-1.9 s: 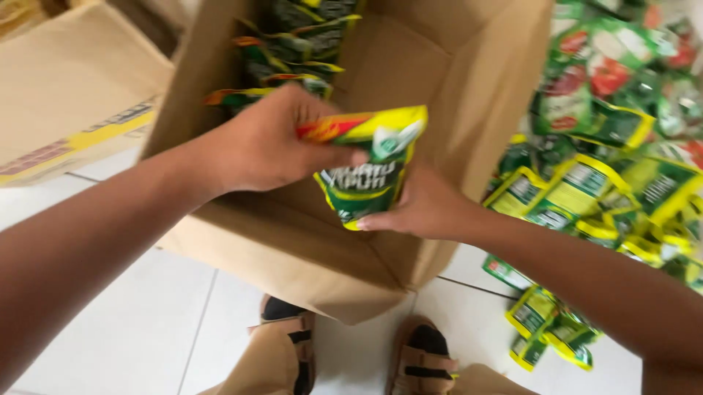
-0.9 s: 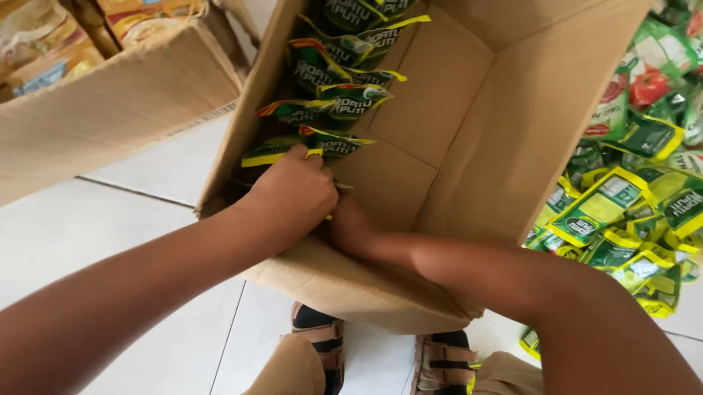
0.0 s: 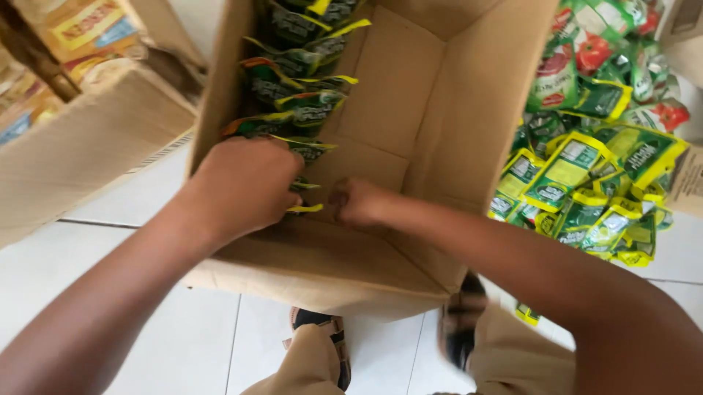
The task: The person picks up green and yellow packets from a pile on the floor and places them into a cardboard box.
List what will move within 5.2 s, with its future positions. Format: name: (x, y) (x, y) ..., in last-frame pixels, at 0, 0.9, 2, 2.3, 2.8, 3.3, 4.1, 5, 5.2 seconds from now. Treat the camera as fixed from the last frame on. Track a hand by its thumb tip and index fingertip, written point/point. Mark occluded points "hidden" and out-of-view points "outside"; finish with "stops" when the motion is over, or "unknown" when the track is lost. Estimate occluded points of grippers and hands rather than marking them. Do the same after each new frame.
green and yellow Datu Puti pouch: (294, 208) hidden (275, 212) stops
green and yellow Datu Puti pouch: (492, 340) (492, 340) (516, 358) (570, 290) (584, 199) (545, 134) (593, 35) (435, 2) outside
left hand: (289, 207)/(278, 188) (549, 271)/(551, 264) (509, 285)/(506, 284) (534, 289)/(557, 263) (577, 219)/(567, 191) (552, 136)/(540, 141) (693, 33)/(661, 21) unknown
right hand: (337, 216)/(336, 204) (511, 295)/(504, 288) (516, 339)/(513, 338) (573, 278)/(561, 272) (607, 187)/(607, 178) (577, 145)/(571, 138) (700, 51)/outside unknown

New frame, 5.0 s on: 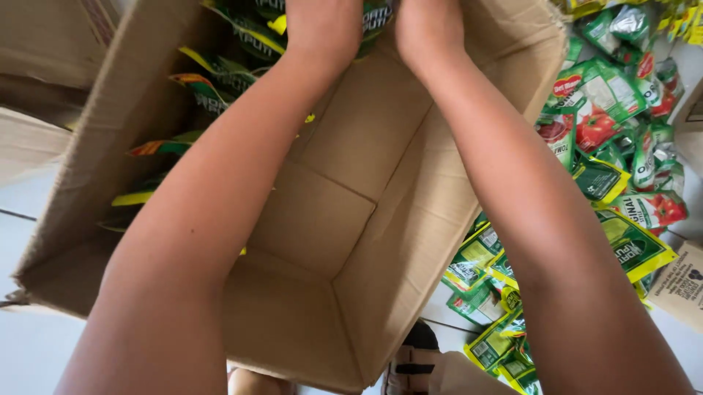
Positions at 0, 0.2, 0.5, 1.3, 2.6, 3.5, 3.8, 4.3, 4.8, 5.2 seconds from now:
green and yellow Datu Puti pouch: (438, 49) (416, 39) (375, 19) (375, 19) (375, 19) hidden hidden hidden hidden hidden
green and yellow Datu Puti pouch: (594, 255) (594, 255) (594, 255) (544, 239) (403, 104) (373, 74) (362, 63) stops
green and yellow Datu Puti pouch: (472, 258) (472, 258) (472, 258) (472, 258) (472, 258) (472, 258) (472, 258) (475, 237) (488, 245) (579, 246)

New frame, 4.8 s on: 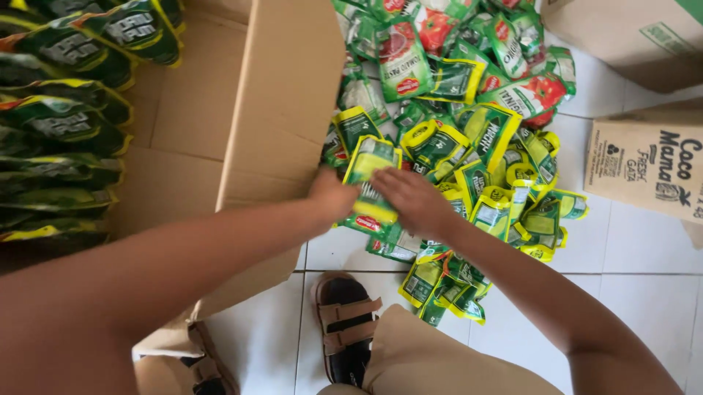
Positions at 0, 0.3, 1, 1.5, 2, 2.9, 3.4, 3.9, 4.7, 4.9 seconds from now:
green and yellow Datu Puti pouch: (371, 178) (395, 135) (131, 55) (130, 64) (116, 72) stops
green and yellow Datu Puti pouch: hidden hidden hidden hidden hidden (312, 182) (359, 190) (259, 69) (129, 105) (122, 108)
left hand: (362, 186)/(351, 185) (377, 116)/(367, 114) (94, 28)/(92, 24) (83, 69)/(82, 61) (199, 83)/(192, 77) (336, 193)/(316, 207) (359, 184)/(358, 186) (229, 73)/(239, 65) (102, 111)/(103, 102) (92, 115)/(91, 98)
right hand: (400, 205)/(373, 179) (433, 118)/(427, 102) (148, 23)/(147, 20) (148, 46)/(150, 39) (234, 81)/(232, 56) (327, 218)/(326, 217) (380, 178)/(386, 151) (295, 82)/(284, 51) (151, 99)/(147, 86) (148, 101)/(145, 82)

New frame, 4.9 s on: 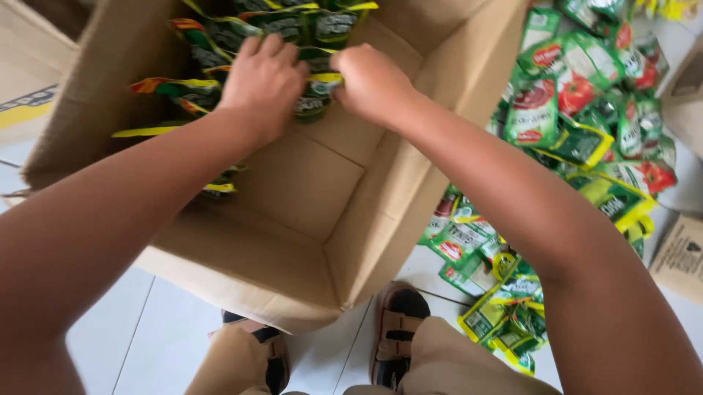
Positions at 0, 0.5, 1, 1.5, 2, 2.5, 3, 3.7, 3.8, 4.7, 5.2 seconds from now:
green and yellow Datu Puti pouch: hidden hidden (384, 189) (378, 205) (461, 219) (536, 148) (330, 142) (310, 112) (306, 112) (268, 119) (268, 119)
green and yellow Datu Puti pouch: (486, 191) (486, 191) (486, 191) (486, 191) (486, 191) (486, 191) (486, 191) (486, 191) (486, 191) (473, 177) (476, 185)
left hand: (286, 93)/(292, 78) (502, 188)/(514, 175) (417, 236)/(423, 218) (367, 240)/(387, 196) (451, 232)/(451, 219) (524, 167)/(507, 137) (305, 135)/(309, 125) (299, 118)/(295, 101) (351, 118)/(347, 105) (475, 191)/(485, 169) (467, 181)/(499, 167)
right hand: (337, 94)/(342, 78) (495, 125)/(500, 123) (404, 196)/(404, 192) (398, 205)/(396, 209) (487, 206)/(485, 208) (540, 182)/(538, 150) (335, 146)/(339, 124) (335, 127)/(329, 107) (372, 128)/(367, 109) (487, 196)/(497, 185) (491, 208)/(512, 188)

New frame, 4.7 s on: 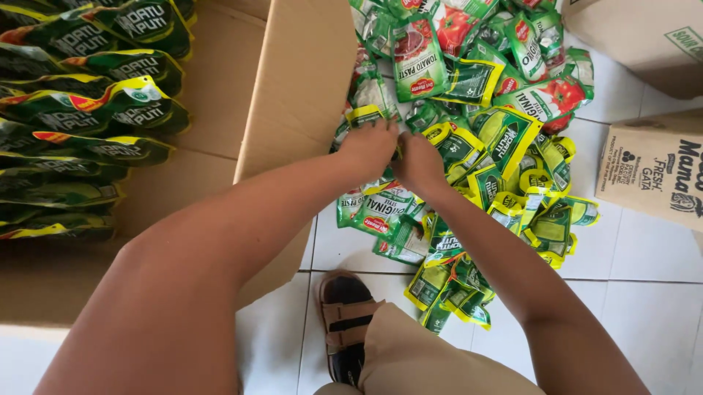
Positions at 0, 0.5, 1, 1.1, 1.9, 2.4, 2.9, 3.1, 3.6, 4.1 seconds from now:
green and yellow Datu Puti pouch: (371, 148) (380, 156) (383, 166) (387, 161) (93, 173) (113, 186) (115, 189) (110, 191) (96, 196) (96, 196)
left hand: (378, 163)/(383, 137) (373, 153)/(401, 131) (368, 162)/(383, 153) (373, 165)/(386, 152) (34, 174)/(31, 159) (72, 194)/(73, 194) (100, 190)/(91, 190) (201, 149)/(185, 143) (348, 140)/(336, 132) (307, 153)/(307, 128)
right hand: (394, 163)/(401, 150) (398, 176)/(412, 150) (386, 188)/(396, 157) (393, 185)/(398, 152) (121, 163)/(135, 150) (141, 176)/(136, 174) (125, 175)/(119, 159) (241, 118)/(237, 109) (348, 175)/(349, 155) (343, 172)/(342, 154)

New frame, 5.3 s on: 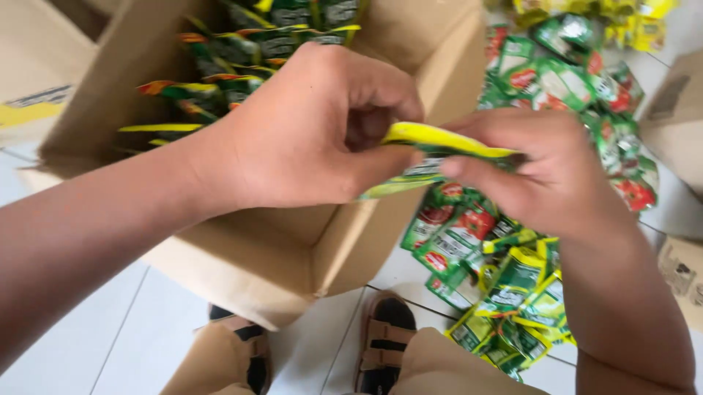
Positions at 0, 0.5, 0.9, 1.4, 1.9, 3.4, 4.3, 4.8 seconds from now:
green and yellow Datu Puti pouch: (434, 159) (310, 163) (280, 198) (265, 195) (251, 191) (242, 180) hidden hidden
green and yellow Datu Puti pouch: (514, 280) hidden hidden hidden hidden (477, 268) (381, 189) (263, 223)
left hand: (411, 162)/(397, 151) (319, 180)/(308, 176) (242, 197)/(244, 186) (228, 195)/(233, 197) (219, 197)/(220, 202) (467, 278)/(461, 268) (288, 184)/(276, 176) (208, 219)/(213, 213)
right hand: (444, 164)/(439, 143) (323, 205)/(319, 171) (290, 198)/(300, 195) (277, 207)/(286, 210) (278, 197)/(275, 192) (505, 270)/(502, 260) (363, 223)/(353, 176) (271, 235)/(248, 221)

